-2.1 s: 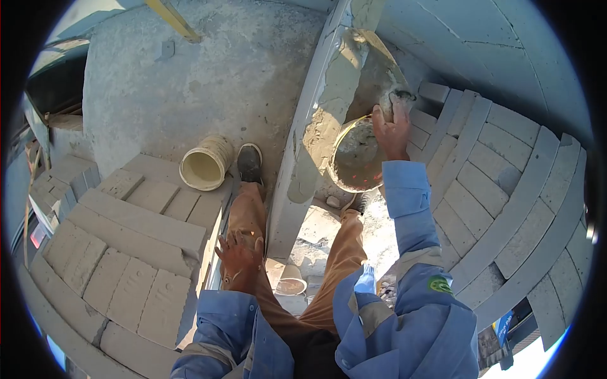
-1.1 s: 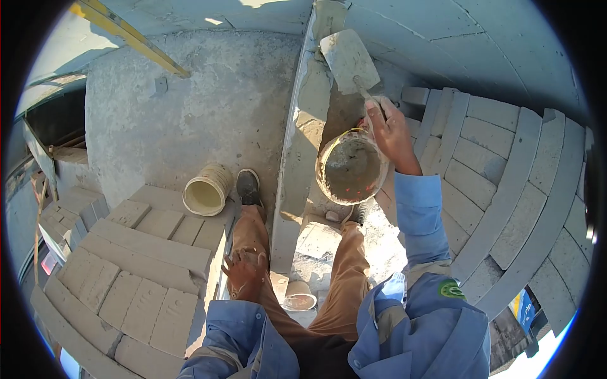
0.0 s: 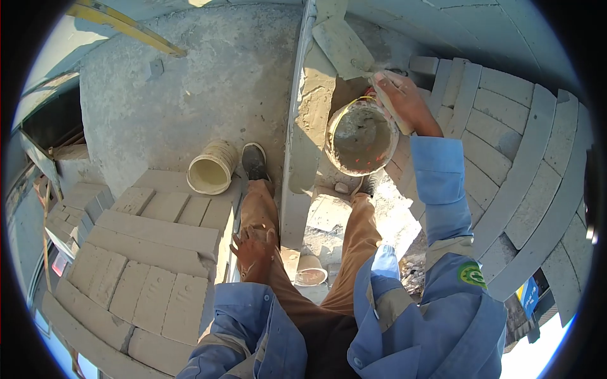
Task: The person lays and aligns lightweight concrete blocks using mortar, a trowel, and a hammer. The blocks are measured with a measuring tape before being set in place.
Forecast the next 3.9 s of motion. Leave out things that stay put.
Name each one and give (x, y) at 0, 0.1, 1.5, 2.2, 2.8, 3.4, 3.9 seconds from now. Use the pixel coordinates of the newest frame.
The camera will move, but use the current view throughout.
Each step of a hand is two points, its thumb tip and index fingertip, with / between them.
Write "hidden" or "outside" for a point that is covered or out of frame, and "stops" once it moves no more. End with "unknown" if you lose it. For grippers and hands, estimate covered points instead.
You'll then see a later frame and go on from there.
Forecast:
mortar trowel with wooden handle: (358, 66) (352, 86) (340, 193) (330, 214) (377, 171) (357, 144) (352, 139)
right hand: (379, 74)/(376, 89) (376, 98)/(373, 112) (354, 212)/(359, 201) (343, 236)/(346, 228) (373, 194)/(380, 189) (354, 164)/(358, 157) (342, 143)/(346, 145)

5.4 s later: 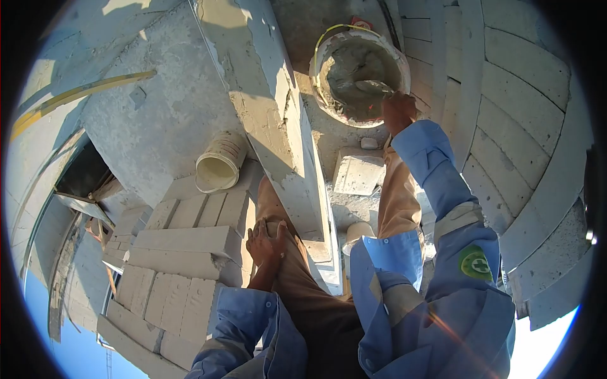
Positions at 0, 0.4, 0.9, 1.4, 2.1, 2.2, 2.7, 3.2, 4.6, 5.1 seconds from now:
mortar trowel with wooden handle: (378, 89) (356, 105) (327, 99) (370, 134) (524, 357) (528, 349) (526, 345) (507, 372) hidden hidden
left hand: (284, 225)/(262, 218) (279, 224)/(259, 218) (278, 224)/(257, 217) (260, 217)/(234, 204) unknown
right hand: (390, 106)/(393, 106) (343, 128)/(348, 126) (317, 117)/(318, 117) (365, 176)/(363, 166) (492, 378)/(501, 366) (499, 369)/(508, 356) (504, 359)/(511, 349) outside/(491, 372) unknown

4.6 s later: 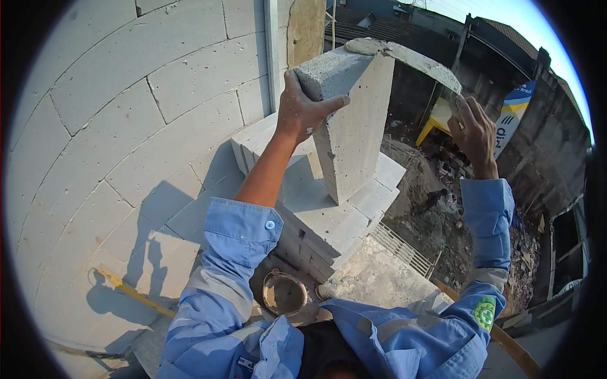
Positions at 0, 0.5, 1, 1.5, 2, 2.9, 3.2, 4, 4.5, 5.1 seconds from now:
mortar trowel with wooden handle: (438, 76) (391, 68) (392, 89) (415, 63) (381, 75) (389, 61) (450, 112) (416, 42) (422, 43) (409, 44)
light grey concrete block: (353, 118) (354, 120) (358, 121) (355, 124) (353, 116) (350, 109) (351, 107) (328, 114) stops
left hand: (350, 102)/(305, 78) (363, 96)/(316, 77) (370, 94)/(327, 75) (379, 100)/(334, 78) (369, 106)/(325, 84) (367, 105)/(320, 84) (366, 100)/(320, 82) (350, 130)/(295, 108) stops
right hand: (457, 116)/(458, 95) (423, 111)/(417, 92) (420, 134)/(415, 110) (443, 100)/(443, 87) (418, 77)/(419, 90) (397, 92)/(405, 85) (456, 143)/(462, 133) (441, 41)/(453, 52) (438, 31)/(456, 47) (430, 34)/(448, 47)

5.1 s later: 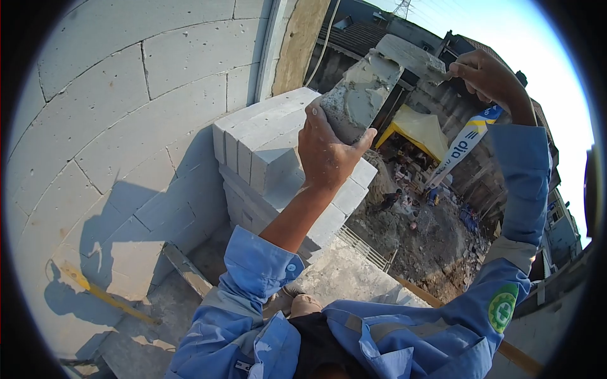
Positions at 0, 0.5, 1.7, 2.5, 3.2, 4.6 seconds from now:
mortar trowel with wooden handle: (434, 70) (430, 74) (401, 97) (391, 199) (338, 201) (338, 201)
light grey concrete block: (357, 112) (356, 111) (361, 107) (351, 99) (254, 168) (212, 289)
left hand: (369, 135)/(325, 104) (368, 132)/(325, 100) (379, 113)/(344, 85) (368, 119)/(325, 93) (217, 219)/(201, 192) (238, 337)/(245, 324)
right hand: (453, 66)/(460, 78) (456, 66)/(460, 87) (436, 97)/(441, 114) (408, 210)/(403, 220) (340, 178)/(352, 138) (197, 280)/(200, 261)

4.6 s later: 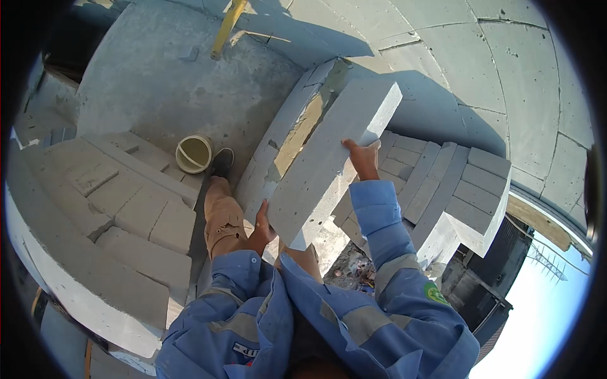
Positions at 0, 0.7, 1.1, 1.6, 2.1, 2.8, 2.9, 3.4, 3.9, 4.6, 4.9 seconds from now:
light grey concrete block: (332, 159) (315, 127) (316, 126) (314, 125) (315, 130) (316, 129) (317, 128) (319, 125) (317, 118) (343, 125) (340, 124)
left hand: (265, 198)/(283, 200) (266, 170)/(280, 173) (270, 170)/(282, 173) (268, 169)/(279, 175) (271, 174)/(280, 180) (272, 174)/(281, 179) (272, 178)/(281, 183) (272, 169)/(287, 171) (264, 162)/(261, 174) (343, 132)/(337, 99) (340, 128)/(332, 99)
right hand: (346, 142)/(369, 141) (327, 103)/(360, 100) (327, 103)/(356, 99) (322, 102)/(363, 99) (324, 98)/(355, 91) (325, 99)/(357, 93) (327, 100)/(357, 93) (329, 102)/(360, 88) (341, 150)/(358, 142) (401, 241)/(403, 232) (438, 255)/(431, 250)

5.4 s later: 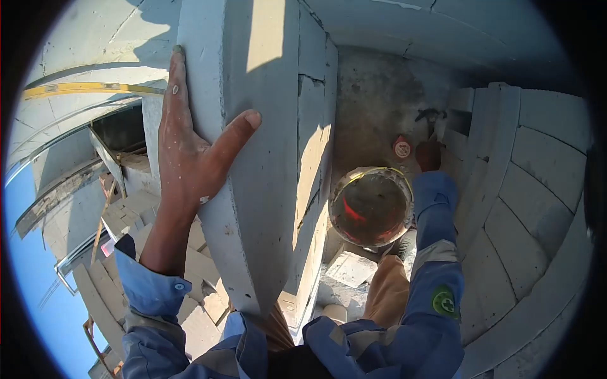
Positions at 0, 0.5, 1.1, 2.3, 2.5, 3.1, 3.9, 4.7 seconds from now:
light grey concrete block: (239, 142) (225, 133) (201, 86) (199, 88) (200, 87) (225, 159) (222, 204) (231, 218)
claw hammer: (431, 131) (435, 128) hidden outside outside (332, 326) (212, 365) (276, 268)
left hand: (256, 113)/(178, 60) (250, 115)/(164, 69) (235, 117)/(189, 78) (226, 117)/(191, 83) (230, 113)/(188, 79) (229, 109)/(191, 73) (270, 304)/(234, 268) (276, 302)/(238, 268)

